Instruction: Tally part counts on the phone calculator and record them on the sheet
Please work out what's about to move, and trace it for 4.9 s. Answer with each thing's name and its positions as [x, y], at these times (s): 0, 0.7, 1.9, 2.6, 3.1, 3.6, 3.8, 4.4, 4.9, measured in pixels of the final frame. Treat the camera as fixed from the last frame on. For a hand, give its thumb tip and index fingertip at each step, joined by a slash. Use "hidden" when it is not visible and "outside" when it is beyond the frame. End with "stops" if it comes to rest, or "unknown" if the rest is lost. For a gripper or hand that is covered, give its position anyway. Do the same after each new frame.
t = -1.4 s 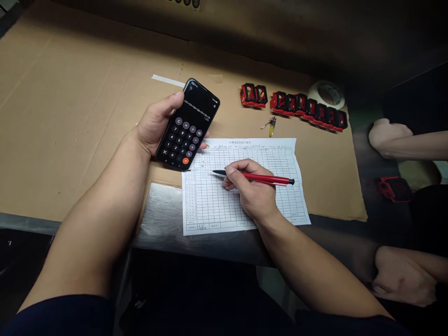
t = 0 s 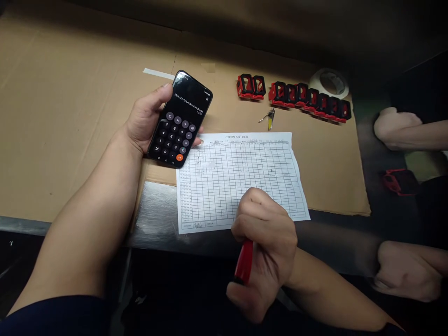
red and black pen: [244, 260] [249, 236] hidden hidden [219, 171] [201, 174] [199, 170] [196, 174] [185, 183]
left hand: [168, 74]/[202, 109] [172, 83]/[203, 107] [175, 90]/[199, 116] [172, 90]/[199, 113] [167, 84]/[197, 115] [171, 82]/[202, 113] stops
right hand: [225, 287]/[255, 255] [237, 276]/[250, 234] unknown

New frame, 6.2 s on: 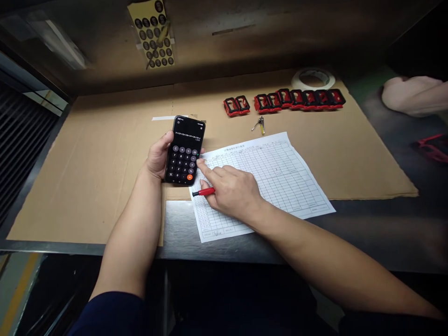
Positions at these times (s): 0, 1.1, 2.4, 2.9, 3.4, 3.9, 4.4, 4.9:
red and black pen: [209, 191] [208, 196] [208, 187] [208, 187] [199, 195] stops
left hand: [171, 129]/[198, 142] [171, 130]/[199, 142] [172, 128]/[199, 140] [172, 130]/[200, 139] [171, 127]/[198, 131] [176, 128]/[199, 130] [175, 128]/[200, 132] [173, 127]/[201, 136]
right hand: [205, 181]/[200, 163] [202, 181]/[203, 186] [203, 179]/[197, 159] [203, 181]/[194, 160] [191, 186]/[184, 169] [190, 195]/[180, 169] [188, 196]/[179, 170] [188, 191]/[185, 165]

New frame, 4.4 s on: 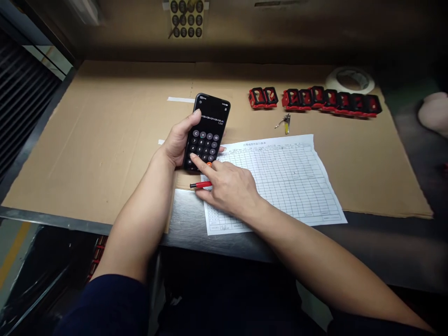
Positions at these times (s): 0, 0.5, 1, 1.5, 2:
red and black pen: [206, 185] [210, 184] [209, 191] [219, 186] [219, 185]
right hand: [198, 185]/[192, 156] [199, 180]/[199, 152] [197, 182]/[195, 166] [215, 169]/[219, 178] [217, 171]/[220, 178]

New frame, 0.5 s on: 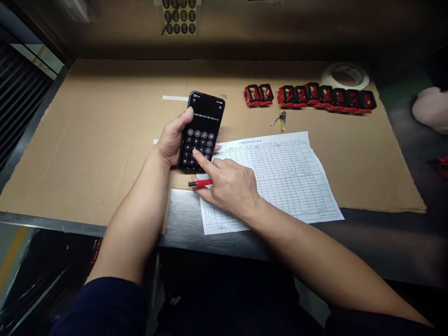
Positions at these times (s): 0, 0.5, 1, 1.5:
red and black pen: [206, 183] [205, 191] [215, 185] [215, 184]
right hand: [195, 179]/[195, 151] [193, 182]/[191, 165] [211, 168]/[215, 177] [212, 170]/[216, 177]

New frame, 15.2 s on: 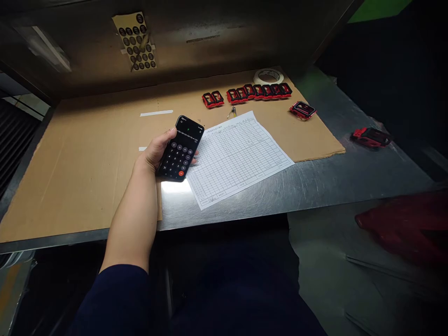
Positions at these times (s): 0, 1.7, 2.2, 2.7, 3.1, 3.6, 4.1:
black smartphone: [181, 148] [180, 148] [180, 148] [180, 148] [178, 148] [180, 144] [187, 138]
red and black pen: hidden hidden hidden hidden [245, 142] [229, 152] [248, 126]
left hand: [173, 125]/[194, 140] [171, 125]/[193, 139] [171, 124]/[193, 139] [169, 124]/[193, 140] [168, 123]/[193, 140] [166, 122]/[193, 132] [170, 118]/[196, 128]

